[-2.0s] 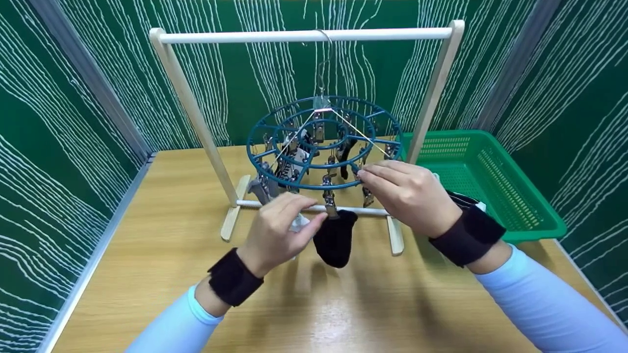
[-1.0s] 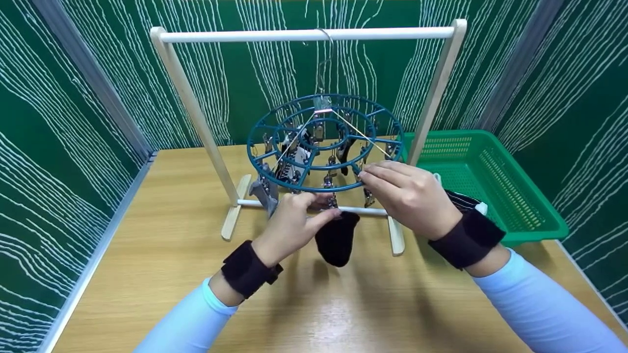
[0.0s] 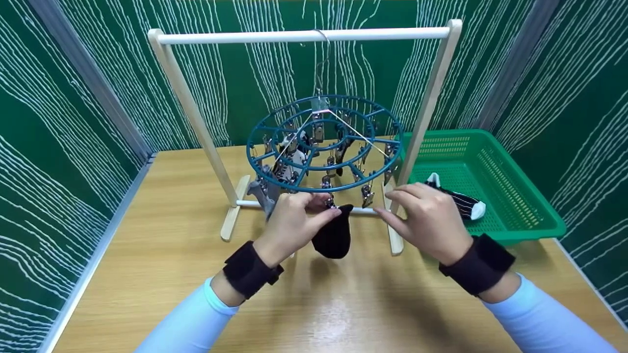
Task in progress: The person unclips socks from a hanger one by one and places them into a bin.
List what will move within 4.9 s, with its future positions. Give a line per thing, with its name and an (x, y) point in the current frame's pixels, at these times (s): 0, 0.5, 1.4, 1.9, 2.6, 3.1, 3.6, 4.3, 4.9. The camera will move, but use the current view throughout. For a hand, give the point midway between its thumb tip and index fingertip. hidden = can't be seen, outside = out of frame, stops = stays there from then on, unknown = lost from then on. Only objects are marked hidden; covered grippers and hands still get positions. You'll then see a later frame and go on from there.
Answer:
black sock: (334, 234) (334, 234) (337, 232) (338, 234) (348, 239) (365, 230) (395, 213) (439, 179) (455, 163)
right hand: (393, 201) (374, 219) (352, 223) (352, 223) (365, 225) (378, 214) (408, 198) (455, 159) (474, 143)

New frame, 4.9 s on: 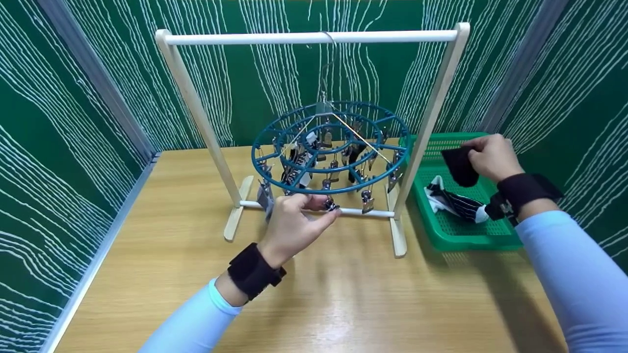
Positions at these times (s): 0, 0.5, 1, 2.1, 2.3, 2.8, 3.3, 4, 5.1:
black sock: (460, 166) (464, 182) (446, 192) (464, 199) stops
left hand: (346, 205) (347, 206) (348, 206) (346, 203) (347, 202) (347, 202) (348, 202) (348, 206) (287, 168)
right hand: (479, 146) (482, 167) (459, 183) (460, 144) (461, 139) (435, 144) (380, 180) (370, 184) (381, 181)

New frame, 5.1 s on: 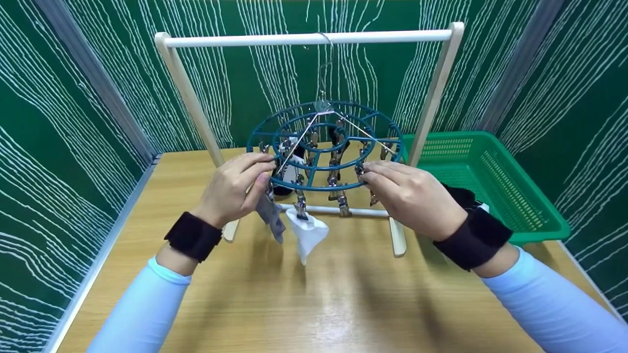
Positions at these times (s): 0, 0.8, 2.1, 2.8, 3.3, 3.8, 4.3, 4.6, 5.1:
left hand: (285, 168) (297, 179) (325, 209) (347, 202) (351, 203) stops
right hand: (378, 181) (391, 168) (380, 176) (382, 176) (381, 177) (382, 178) (391, 196) (385, 216) (362, 228)

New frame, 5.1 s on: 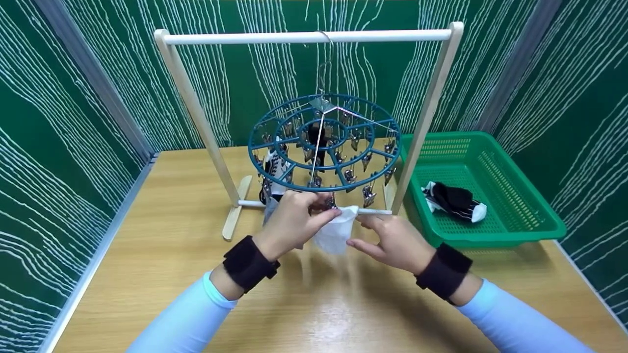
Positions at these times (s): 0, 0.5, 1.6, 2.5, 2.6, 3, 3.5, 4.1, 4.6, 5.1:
white sock: (335, 232) (333, 233) (337, 239) (358, 236) (361, 234) (378, 222) (413, 199) (453, 165) (456, 155) (452, 169)
right hand: (360, 227) (348, 231) (349, 229) (369, 228) (374, 226) (392, 215) (431, 187) (474, 149) (475, 139) (481, 167)

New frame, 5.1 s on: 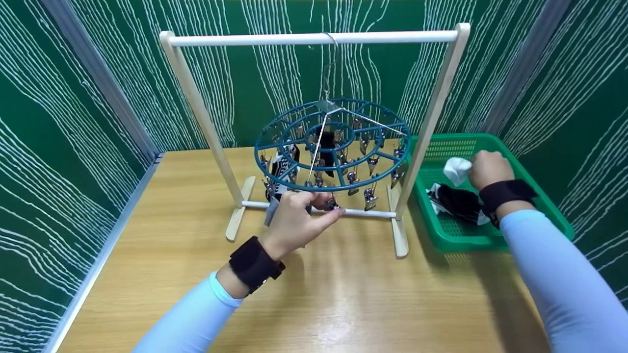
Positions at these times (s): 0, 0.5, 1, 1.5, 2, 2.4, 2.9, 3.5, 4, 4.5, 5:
white sock: (457, 171) (444, 181) (442, 182) (468, 204) stops
left hand: (352, 205) (352, 205) (351, 204) (351, 204) (350, 204) (350, 203) (351, 206) (346, 209) (298, 171) (292, 172) (305, 182)
right hand: (487, 169) (465, 190) (465, 192) (459, 162) (454, 150) (433, 155) (376, 184) (372, 182) (377, 180) (386, 176) (398, 167)

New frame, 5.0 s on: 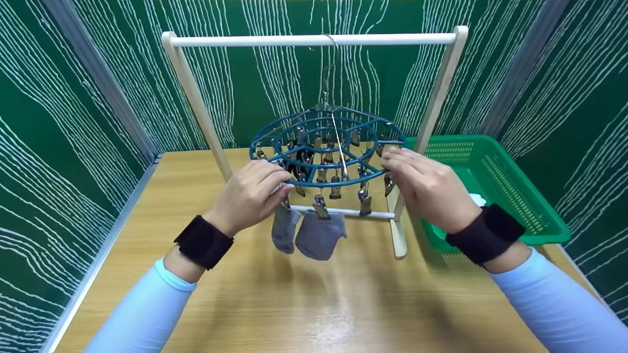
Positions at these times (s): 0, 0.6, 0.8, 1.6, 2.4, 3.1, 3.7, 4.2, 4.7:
gray sock: (320, 235) (320, 235) (320, 235) (320, 235) (320, 235) (320, 235) (320, 235) (336, 231) (339, 228)
left hand: (306, 181) (319, 187) (320, 184) (347, 204) (353, 202) stops
right hand: (398, 167) (385, 174) (386, 173) (388, 171) (388, 173) (408, 182) (386, 220) (359, 231) (354, 223)

